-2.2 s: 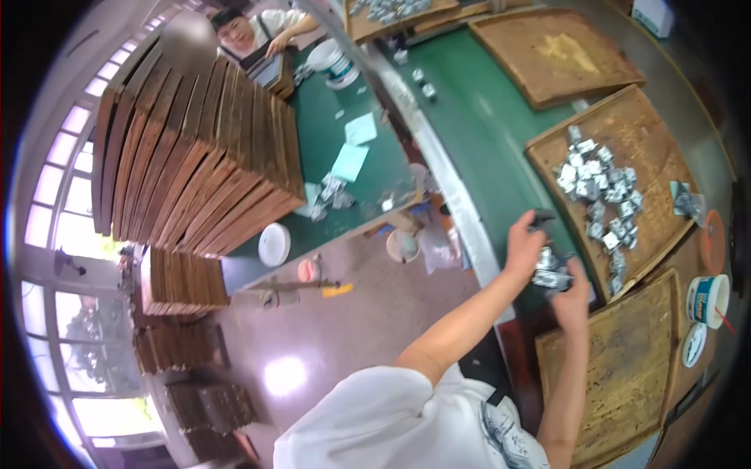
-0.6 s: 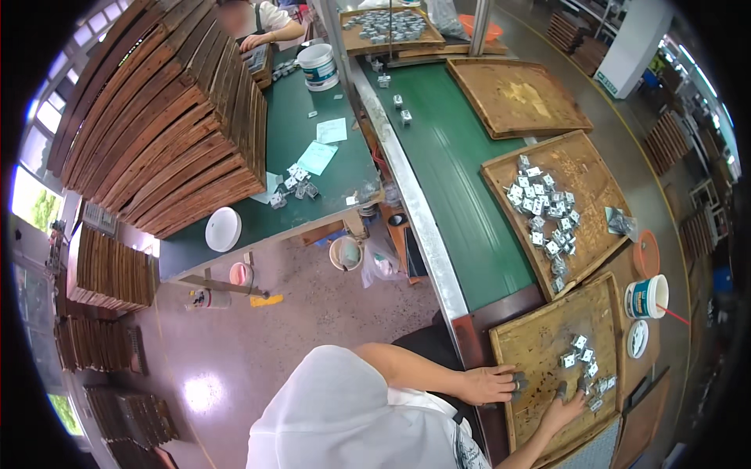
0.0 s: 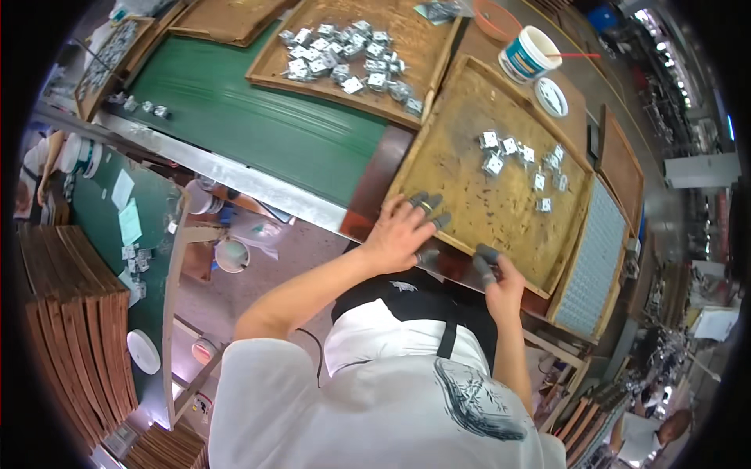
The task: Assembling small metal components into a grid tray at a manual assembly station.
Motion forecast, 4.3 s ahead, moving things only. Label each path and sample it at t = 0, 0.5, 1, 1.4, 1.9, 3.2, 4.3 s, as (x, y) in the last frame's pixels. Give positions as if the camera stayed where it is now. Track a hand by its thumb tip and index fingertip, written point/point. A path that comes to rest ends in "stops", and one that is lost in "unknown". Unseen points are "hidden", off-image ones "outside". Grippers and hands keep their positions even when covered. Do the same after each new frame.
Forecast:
bunch of metal housings: (378, 68) (378, 68) (391, 70) (389, 62) (529, 121) (513, 124) (513, 124)
silver metal housing: (413, 107) (413, 107) (413, 107) (413, 107) (413, 107) (435, 72) (472, 73)
left hand: (418, 248)/(432, 230) (333, 116)/(322, 82) (368, 94)/(369, 74) (375, 84)/(369, 63) (496, 146)/(502, 112) (428, 77)/(423, 57) (482, 238)/(489, 218)
right hand: (481, 265)/(484, 254) (422, 128)/(431, 98) (396, 99)/(403, 66) (407, 78)/(409, 49) (524, 141)/(540, 109) (471, 315)/(474, 305) (448, 338)/(446, 326)

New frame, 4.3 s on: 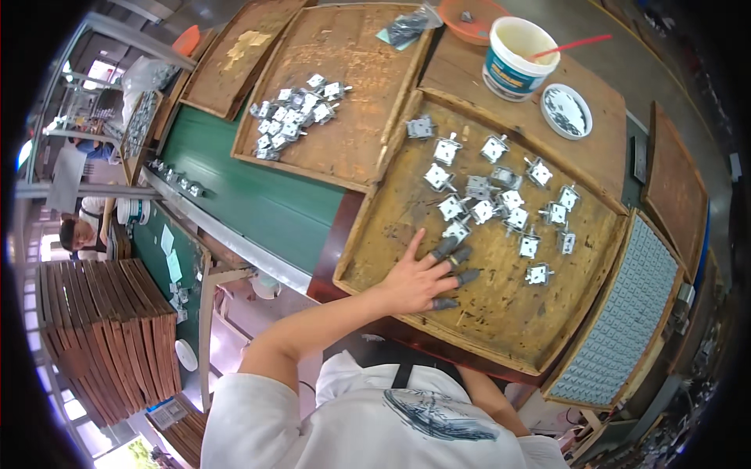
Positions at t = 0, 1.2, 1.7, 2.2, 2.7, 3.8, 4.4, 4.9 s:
silver metal housing: (567, 243) (567, 243) (567, 243) (567, 243) (567, 243) (550, 252) (462, 326) (465, 320)
gray metal cover: hidden hidden hidden (666, 283) (665, 266) (569, 334) (486, 334) (469, 318)
left hand: (452, 299)/(464, 277) (446, 313)/(463, 308) (458, 308)/(473, 306) (444, 307)/(457, 303) (424, 331)/(438, 326) (545, 261)/(553, 237) (453, 333)/(467, 308) (444, 332)/(471, 298)
right hand: (450, 376)/(452, 364) (538, 240)/(542, 222) (566, 308)/(582, 300) (664, 282)/(667, 279) (663, 262)/(664, 262) (569, 332)/(577, 316) (482, 343)/(500, 329) (475, 327)/(481, 325)

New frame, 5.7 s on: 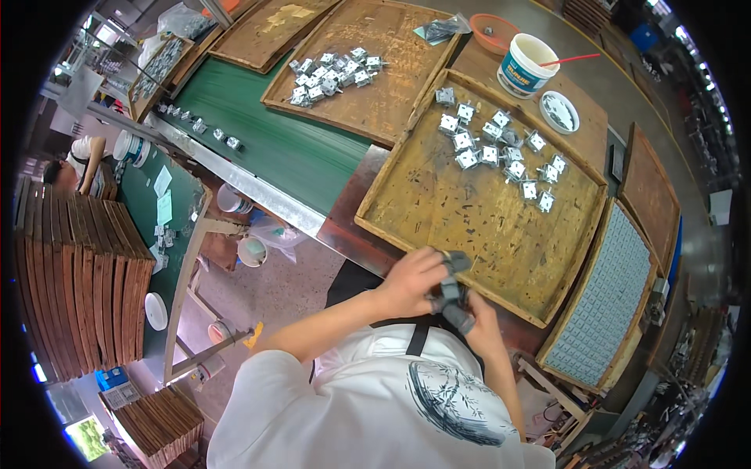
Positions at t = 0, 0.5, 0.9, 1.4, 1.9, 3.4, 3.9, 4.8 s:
silver metal housing: (451, 290) (397, 271) (398, 274) (400, 281) (400, 271) (412, 285) (412, 283) (464, 286)
gray metal cover: (451, 290) (397, 272) (396, 277) (397, 286) (401, 269) (414, 284) (414, 282) (464, 284)
left hand: (441, 295)/(456, 263) (400, 284)/(405, 257) (397, 290)/(403, 263) (399, 296)/(404, 268) (404, 281)/(411, 255) (416, 295)/(413, 273) (417, 296)/(411, 273) (469, 298)/(475, 265)
right hand: (449, 310)/(453, 297) (448, 320)/(449, 314) (444, 299)/(444, 282) (458, 323)/(459, 311) (476, 348)/(472, 337) (562, 290)/(586, 286) (571, 302)/(589, 293) (563, 309)/(582, 300)

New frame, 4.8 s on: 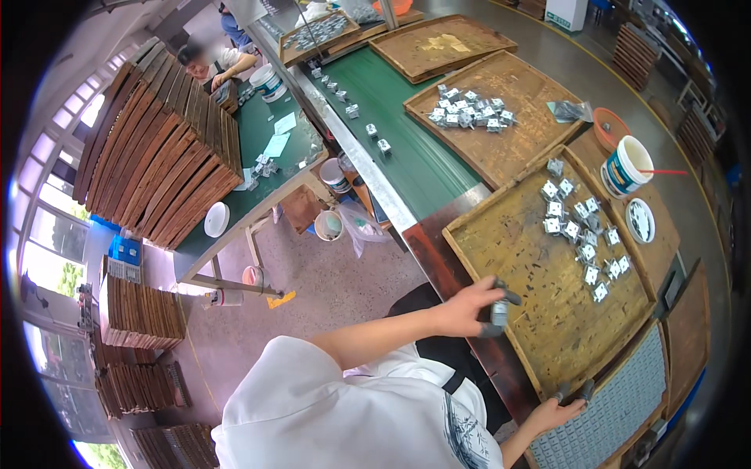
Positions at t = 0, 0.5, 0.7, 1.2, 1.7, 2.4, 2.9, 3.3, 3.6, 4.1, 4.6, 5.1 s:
silver metal housing: (499, 313) (566, 323) (578, 335) (572, 360) (570, 361) (564, 372) stops
gray metal cover: (499, 313) (566, 323) (578, 335) (572, 360) (570, 361) (564, 372) stops
silver metal housing: (600, 293) (600, 293) (600, 293) (600, 293) (600, 293) (608, 272) (604, 282) (573, 314) (573, 323) (566, 328) (563, 347) (576, 358)
gray metal cover: hidden hidden hidden hidden (664, 391) (659, 395) (605, 390) (588, 345) (580, 338) (573, 330) (569, 346) (579, 358)
left hand: (497, 328)/(514, 301) (555, 334)/(565, 324) (566, 335)/(581, 325) (553, 355)/(567, 348) (547, 362)/(569, 347) (584, 272)/(599, 262) (595, 279)/(596, 273) (551, 321)/(563, 304) (545, 329)/(559, 320) (529, 339)/(565, 315) (527, 353)/(567, 337) (548, 353)/(566, 351)
right hand: (561, 398)/(582, 399) (576, 401)/(592, 399) (578, 418)/(591, 417) (593, 431)/(602, 428) (662, 391)/(663, 392) (659, 398)/(666, 393) (603, 390)/(609, 383) (567, 353)/(578, 345) (552, 354)/(567, 350) (543, 346)/(556, 343) (533, 355)/(539, 355) (641, 421)/(641, 416)

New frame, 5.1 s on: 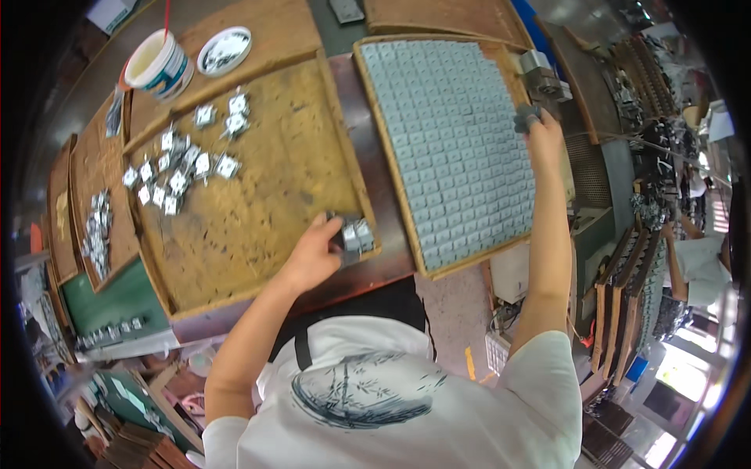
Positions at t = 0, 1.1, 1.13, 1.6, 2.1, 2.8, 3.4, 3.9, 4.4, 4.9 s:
silver metal housing: (137, 322) (137, 322) (137, 322) (157, 323) (231, 336) (267, 303) (289, 271) (331, 245) (339, 253) (351, 263)
gray metal cover: (524, 118) (523, 77) (519, 81) (410, 215) (288, 307) (279, 296) (292, 268) (331, 246) (339, 253) (351, 263)
gray metal cover: hidden hidden hidden hidden hidden hidden hidden (517, 81) (515, 69) (507, 176)
left hand: (346, 247)/(353, 220) (177, 325)/(166, 315) (169, 330)/(158, 323) (163, 323)/(154, 307) (253, 330)/(236, 301) (291, 310)/(263, 268) (306, 281)/(297, 242) (333, 264)/(329, 228) (338, 270)/(344, 244) (202, 302)/(189, 292)
right hand: (526, 107)/(518, 104) (524, 74)/(519, 68) (522, 80)/(516, 72) (409, 212)/(405, 191) (297, 314)/(294, 289) (301, 300)/(300, 285) (372, 233)/(376, 227) (513, 78)/(512, 78) (515, 67)/(521, 65) (517, 172)/(504, 155)

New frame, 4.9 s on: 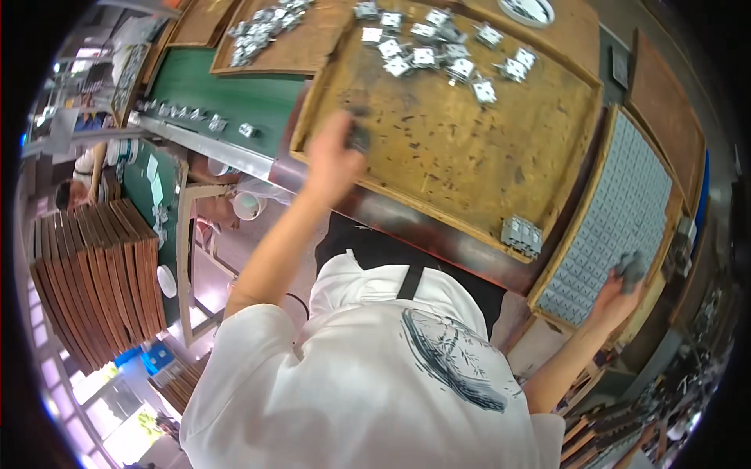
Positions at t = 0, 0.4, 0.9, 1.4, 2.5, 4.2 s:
silver metal housing: (248, 130) (258, 124) (411, 183) (462, 191) (480, 213) hidden
gray metal cover: (629, 270) (582, 259) (454, 199) (483, 203) (483, 216) hidden
silver metal housing: (217, 123) (217, 123) (217, 123) (217, 123) (217, 123) (267, 126)
left hand: (361, 141)/(358, 123) (257, 122)/(256, 117) (404, 196)/(415, 158) (452, 201)/(475, 170) (475, 242)/(502, 194) (247, 132)/(252, 129)
right hand: (637, 273)/(637, 255) (580, 253)/(591, 235) (455, 212)/(473, 191) (483, 218)/(496, 202) (466, 231)/(485, 206) (651, 228)/(651, 215)

